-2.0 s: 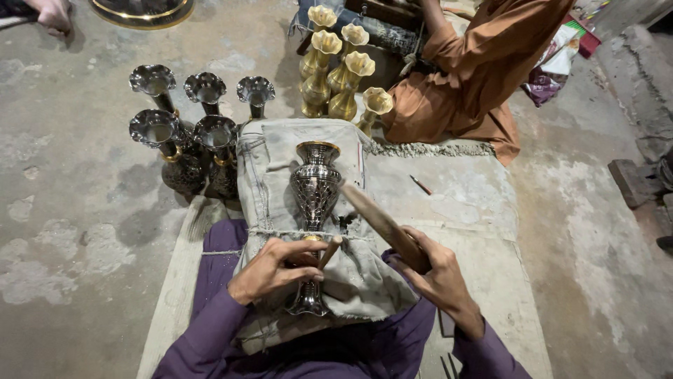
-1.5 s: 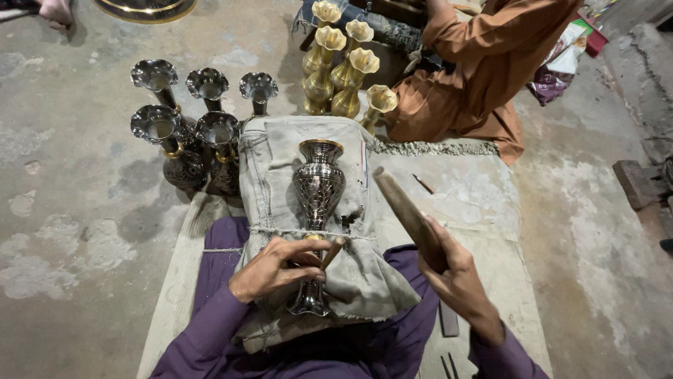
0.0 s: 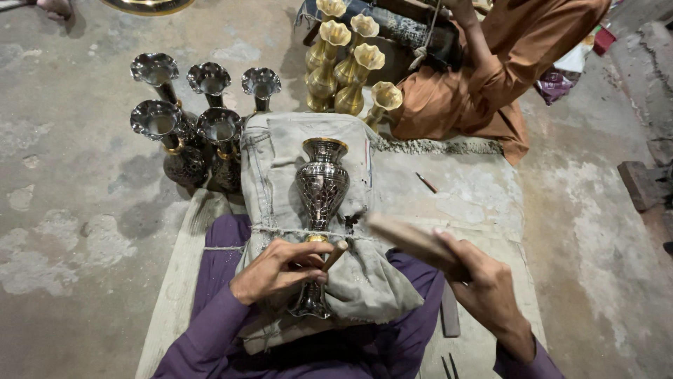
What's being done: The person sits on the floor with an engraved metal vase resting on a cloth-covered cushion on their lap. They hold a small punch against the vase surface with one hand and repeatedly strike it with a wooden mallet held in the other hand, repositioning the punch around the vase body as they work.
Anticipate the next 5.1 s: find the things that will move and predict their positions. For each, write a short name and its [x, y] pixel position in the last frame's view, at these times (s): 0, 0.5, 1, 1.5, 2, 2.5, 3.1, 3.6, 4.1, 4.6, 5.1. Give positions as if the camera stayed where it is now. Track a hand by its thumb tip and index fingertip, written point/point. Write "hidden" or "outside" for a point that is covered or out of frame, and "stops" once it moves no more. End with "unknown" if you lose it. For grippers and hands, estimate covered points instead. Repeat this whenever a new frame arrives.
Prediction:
wooden mallet stick: [423, 247] [418, 249] [426, 236] [419, 243] [464, 272] [423, 204] [399, 234] [400, 243] [374, 258] [290, 296] [458, 259]
small wooden-handled punch: [333, 257] [334, 256] [329, 255] [326, 256] [327, 248] [328, 248] [329, 247] [330, 248] [264, 231] [264, 232] [295, 233]
left hand: [322, 277]/[335, 248] [323, 275]/[337, 246] [317, 274]/[329, 245] [313, 275]/[326, 246] [323, 272]/[326, 237] [324, 271]/[328, 236] [323, 270]/[327, 238] [324, 268]/[328, 237] [278, 247]/[266, 221] [285, 241]/[278, 229] [300, 257]/[296, 225]
right hand: [445, 268]/[437, 230] [444, 269]/[433, 229] [441, 269]/[435, 230] [441, 269]/[426, 229] [392, 285]/[401, 262] [409, 252]/[422, 214] [423, 263]/[411, 215] [424, 266]/[416, 222] [388, 303]/[384, 268] [328, 323]/[326, 288] [394, 284]/[410, 272]

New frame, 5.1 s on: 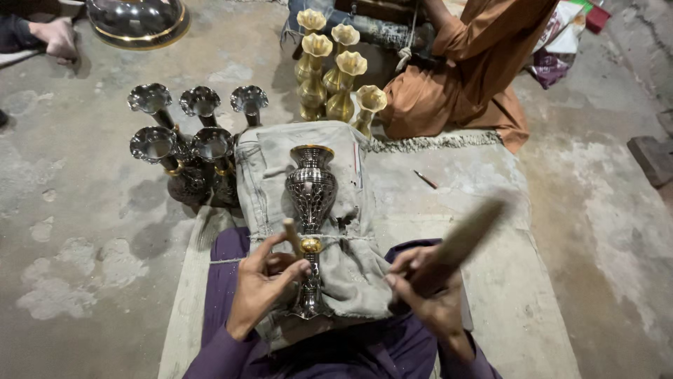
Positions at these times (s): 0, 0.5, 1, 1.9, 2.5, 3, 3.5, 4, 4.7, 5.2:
wooden mallet stick: [454, 251] [414, 219] [400, 235] [397, 252] [397, 255] [396, 255] [405, 249] [419, 232] [422, 227] [423, 234]
small wooden-handled punch: [294, 240] [336, 255] [336, 254] [336, 256] stops
left hand: [301, 263]/[296, 232] [331, 275]/[337, 245] [329, 276]/[335, 246] [328, 276]/[334, 244] [327, 277]/[332, 246] [330, 277]/[334, 245] [326, 277]/[332, 245] [328, 277]/[333, 245] [324, 280]/[332, 246] [323, 280]/[331, 247]
right hand: [393, 281]/[408, 268] [394, 277]/[404, 263] [399, 274]/[405, 249] [426, 274]/[416, 244] [428, 277]/[410, 247] [424, 276]/[407, 246] [417, 274]/[410, 250] [428, 272]/[414, 248] [423, 270]/[421, 234] [429, 268]/[425, 232]

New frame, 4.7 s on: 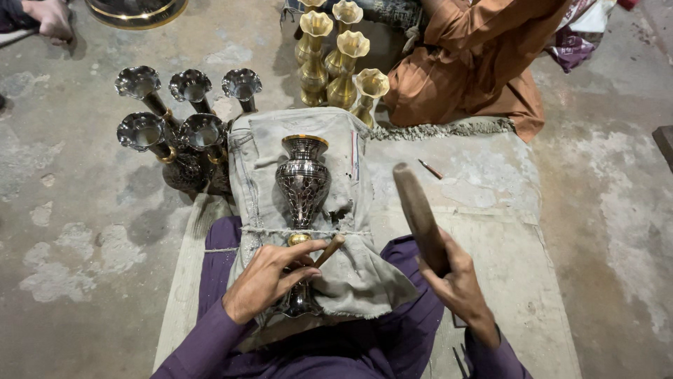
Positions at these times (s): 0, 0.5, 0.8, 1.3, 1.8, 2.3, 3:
wooden mallet stick: [422, 221] [423, 228] [425, 222] [427, 223] [426, 231] [407, 234] [415, 232]
right hand: [420, 265]/[420, 228] [427, 263]/[425, 227] [424, 263]/[422, 225] [428, 263]/[421, 225] [431, 259]/[422, 226] [427, 256]/[416, 231] [432, 250]/[419, 228]

